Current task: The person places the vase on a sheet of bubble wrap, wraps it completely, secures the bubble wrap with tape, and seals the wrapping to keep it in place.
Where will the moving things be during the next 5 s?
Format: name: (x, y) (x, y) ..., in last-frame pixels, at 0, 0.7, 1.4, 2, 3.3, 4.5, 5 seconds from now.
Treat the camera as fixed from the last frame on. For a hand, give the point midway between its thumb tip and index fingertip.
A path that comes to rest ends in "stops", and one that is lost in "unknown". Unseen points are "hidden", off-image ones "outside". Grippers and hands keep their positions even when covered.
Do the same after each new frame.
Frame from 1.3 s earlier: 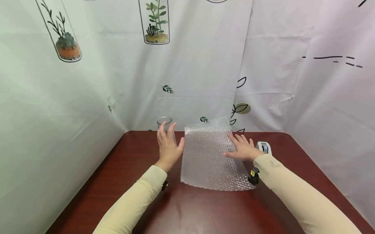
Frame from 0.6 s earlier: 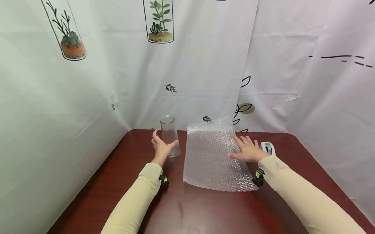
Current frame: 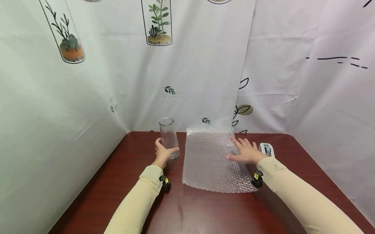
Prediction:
clear glass vase: (169, 138) (168, 137) (171, 132) (182, 131) (205, 138) (211, 149) (213, 156)
left hand: (165, 144) (165, 143) (167, 139) (175, 139) (193, 145) (200, 152) (203, 157)

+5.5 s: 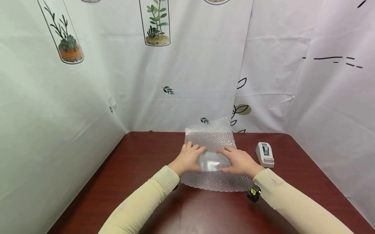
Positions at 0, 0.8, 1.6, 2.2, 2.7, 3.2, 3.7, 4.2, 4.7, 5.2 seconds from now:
right hand: (217, 163) (217, 168) (218, 187) (219, 195) (219, 192) (220, 180) (219, 172) (217, 168) (209, 168) (211, 165)

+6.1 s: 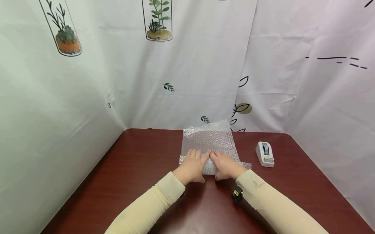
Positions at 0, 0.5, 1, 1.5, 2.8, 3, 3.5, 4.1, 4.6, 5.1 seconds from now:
bubble wrap sheet: (211, 152) (211, 153) (210, 153) (209, 154) (208, 157) (208, 156) (207, 157) (207, 159) (206, 161) (205, 162)
left hand: (205, 167) (202, 169) (203, 168) (202, 168) (201, 167) (201, 167) (200, 168) (199, 170) stops
right hand: (212, 167) (210, 166) (209, 164) (211, 167) (210, 169) (211, 168) (217, 171) (216, 173) (217, 176) (216, 177)

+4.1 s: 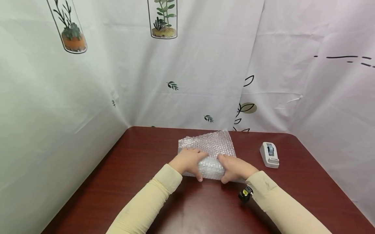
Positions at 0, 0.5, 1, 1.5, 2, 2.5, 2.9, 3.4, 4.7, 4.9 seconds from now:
left hand: (203, 169) (199, 170) (200, 170) (201, 168) (200, 168) (199, 168) (198, 168) (198, 168) (207, 171) (210, 173)

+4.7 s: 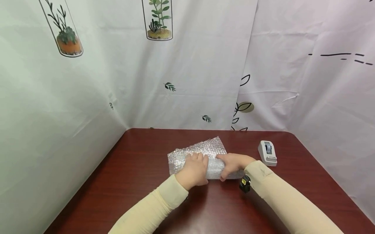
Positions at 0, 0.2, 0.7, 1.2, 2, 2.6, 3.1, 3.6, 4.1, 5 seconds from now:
left hand: (205, 171) (208, 173) (206, 169) (206, 166) (205, 163) (204, 162) (204, 162) (204, 165) stops
right hand: (217, 174) (217, 173) (216, 169) (217, 168) (217, 167) (214, 163) (213, 166) stops

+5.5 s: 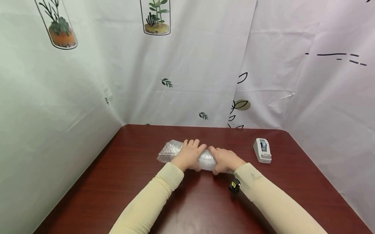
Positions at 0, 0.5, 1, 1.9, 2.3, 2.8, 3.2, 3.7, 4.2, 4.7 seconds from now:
right hand: (210, 163) (210, 161) (207, 160) (208, 163) (208, 162) (207, 161) (207, 162) (207, 163) (207, 164) (226, 144)

